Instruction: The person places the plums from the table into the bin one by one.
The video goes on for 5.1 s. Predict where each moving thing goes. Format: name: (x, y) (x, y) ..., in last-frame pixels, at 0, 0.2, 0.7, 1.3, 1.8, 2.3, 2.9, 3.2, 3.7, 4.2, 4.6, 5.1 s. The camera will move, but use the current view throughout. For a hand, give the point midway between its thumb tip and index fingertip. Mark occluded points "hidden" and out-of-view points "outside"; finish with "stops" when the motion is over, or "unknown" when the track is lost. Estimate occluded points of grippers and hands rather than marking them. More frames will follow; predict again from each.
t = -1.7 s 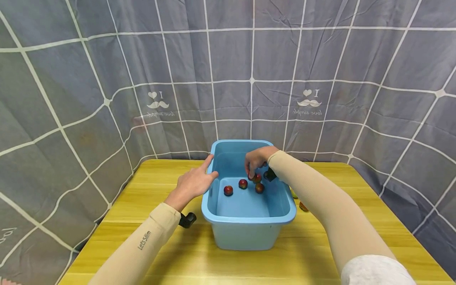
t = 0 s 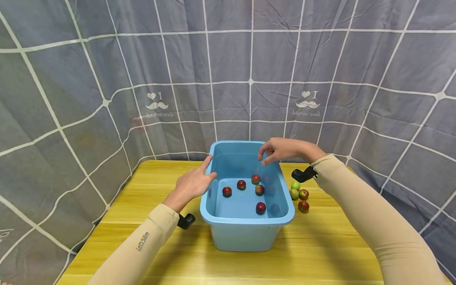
right hand: (258, 164) (262, 162) (277, 160) (290, 163) (298, 168) (302, 173) (304, 182) (304, 185) (304, 191) (304, 192) stops

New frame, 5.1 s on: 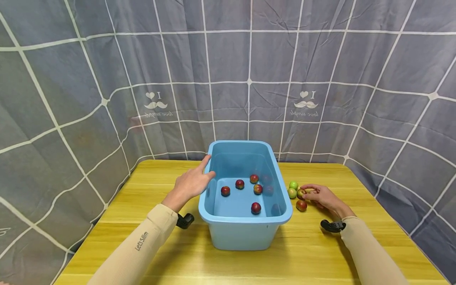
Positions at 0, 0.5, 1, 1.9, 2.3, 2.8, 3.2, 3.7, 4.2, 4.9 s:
yellow-red plum: (301, 194) (301, 194) (303, 191) (307, 181) (305, 175) (300, 167) (297, 161) (288, 156) (276, 155) (258, 155)
right hand: (300, 193) (300, 193) (303, 191) (306, 181) (304, 175) (300, 166) (296, 161) (287, 156) (274, 155) (255, 155)

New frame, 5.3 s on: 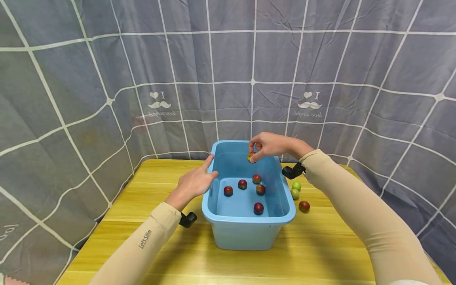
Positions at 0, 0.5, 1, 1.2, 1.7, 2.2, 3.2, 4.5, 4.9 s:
yellow-red plum: (252, 158) (244, 167) (241, 171) (241, 173) (243, 179) (246, 191) stops
right hand: (249, 158) (242, 168) (239, 172) (239, 175) (241, 180) (244, 176) (263, 164) (294, 179) (299, 187)

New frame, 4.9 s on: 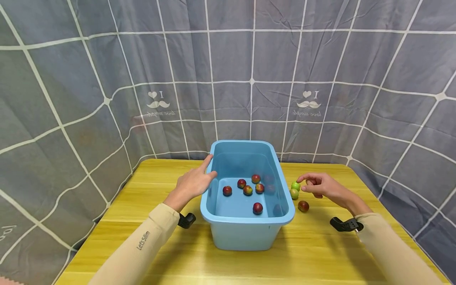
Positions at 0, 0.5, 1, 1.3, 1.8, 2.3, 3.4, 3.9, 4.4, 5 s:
red plum: (304, 206) (304, 206) (304, 206) (304, 206) (303, 206) (303, 205) (302, 189) (299, 178) (292, 166) (274, 151)
right hand: (298, 186) (303, 194) (302, 200) (302, 202) (302, 205) (301, 204) (300, 189) (297, 178) (291, 167) (271, 152)

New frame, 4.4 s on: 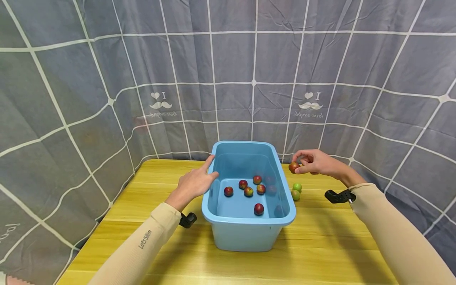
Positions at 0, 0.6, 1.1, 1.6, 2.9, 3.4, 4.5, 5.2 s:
red plum: (294, 167) (276, 151) (252, 156) (240, 166) (246, 196) stops
right hand: (292, 168) (273, 152) (250, 158) (238, 168) (236, 179) (249, 167) (290, 160) (297, 169)

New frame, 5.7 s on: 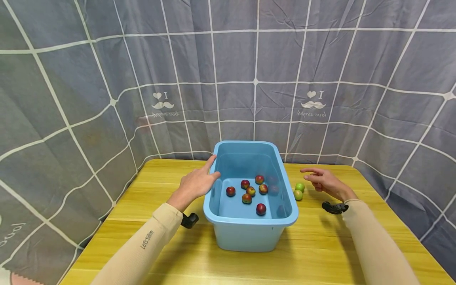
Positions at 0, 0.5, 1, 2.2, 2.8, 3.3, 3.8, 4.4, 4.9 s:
green plum: (300, 187) (300, 187) (300, 187) (301, 185) (299, 169) (294, 158) (286, 150) (268, 149) (252, 157)
right hand: (301, 175) (300, 180) (298, 183) (300, 183) (298, 168) (293, 156) (285, 149) (265, 149) (247, 157)

